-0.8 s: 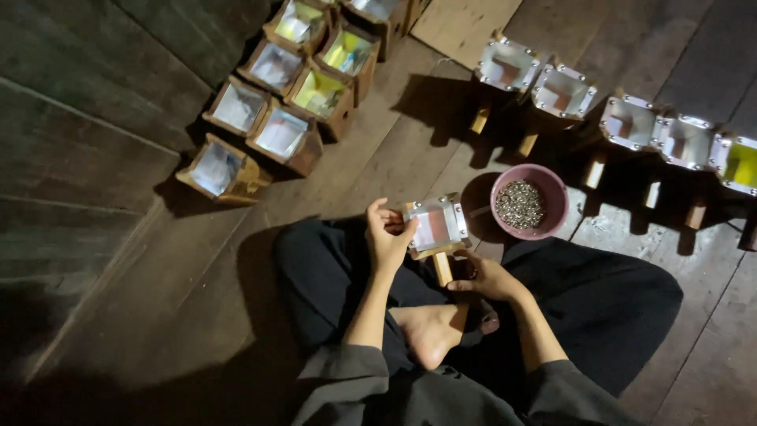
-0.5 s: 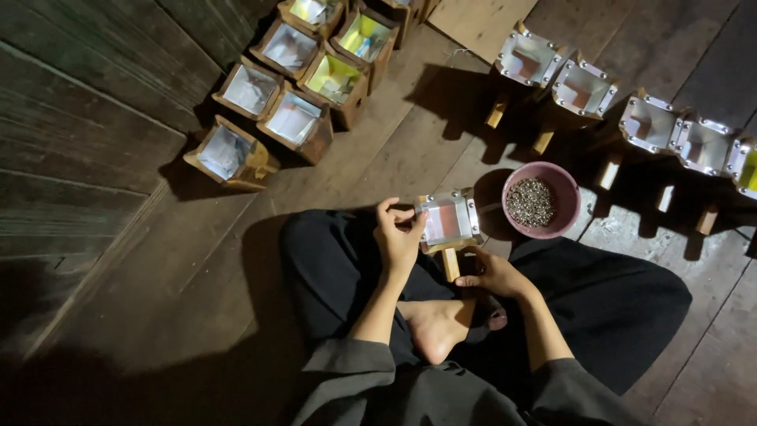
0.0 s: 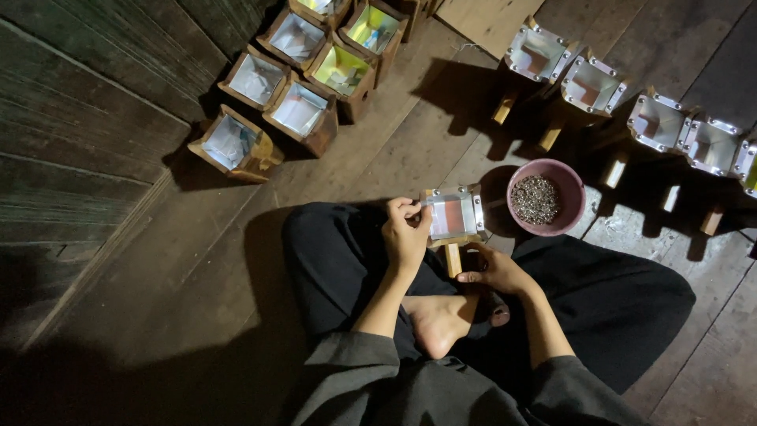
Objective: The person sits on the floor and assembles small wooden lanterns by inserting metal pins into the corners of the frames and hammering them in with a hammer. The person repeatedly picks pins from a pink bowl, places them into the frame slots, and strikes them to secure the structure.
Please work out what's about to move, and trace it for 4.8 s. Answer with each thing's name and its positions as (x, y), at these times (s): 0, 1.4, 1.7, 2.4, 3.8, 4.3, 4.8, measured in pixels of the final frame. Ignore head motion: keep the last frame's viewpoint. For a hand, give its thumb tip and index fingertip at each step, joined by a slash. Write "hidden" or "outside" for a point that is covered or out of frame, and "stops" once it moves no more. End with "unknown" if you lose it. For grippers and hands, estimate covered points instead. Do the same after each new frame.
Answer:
claw hammer with red and black handle: (496, 303) (484, 285) (486, 286) (537, 247) (522, 248) (502, 290) (529, 294)
left hand: (429, 208)/(410, 202) (413, 204)/(412, 200) (420, 201)/(420, 199) (416, 204)/(415, 202) (434, 204)/(434, 204) (434, 205)/(431, 185) (431, 205)/(432, 190)
right hand: (451, 280)/(458, 248) (476, 274)/(488, 281) (462, 289)/(474, 288) (532, 288)/(537, 251) (510, 282)/(527, 242) (488, 281)/(481, 278) (532, 221)/(541, 208)

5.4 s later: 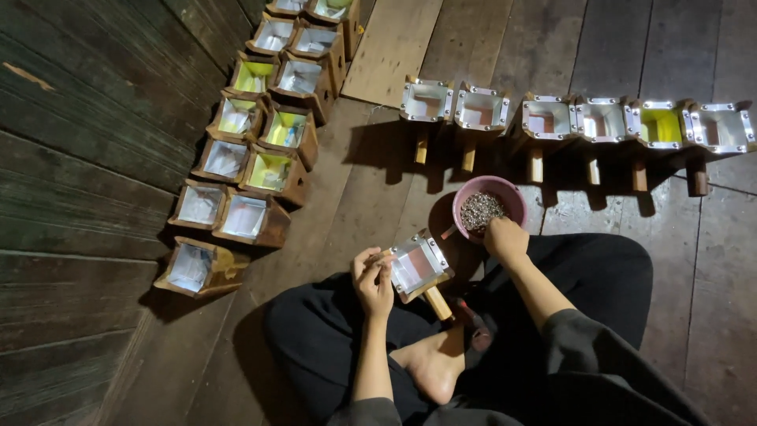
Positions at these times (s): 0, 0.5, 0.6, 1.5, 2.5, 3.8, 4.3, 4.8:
wooden lantern with clear top and peg handle: (418, 269) (415, 266) (415, 266) (422, 253) (420, 260) (406, 268) stops
claw hammer with red and black handle: (473, 322) (473, 322) (473, 322) (473, 322) (473, 322) (487, 273) (408, 277) (401, 276)
left hand: (388, 261)/(394, 257) (385, 262)/(371, 270) (387, 263)/(372, 270) (381, 263)/(366, 266) (377, 273)/(366, 268) (417, 304)/(366, 274) (416, 299)/(373, 271) (417, 299)/(376, 270)
right hand: (492, 233)/(495, 233) (487, 226)/(496, 221) (489, 224)/(493, 217) (385, 264)/(387, 271) (387, 266)/(387, 263) (487, 285)/(494, 273) (433, 318)/(430, 281) (424, 308)/(425, 286)

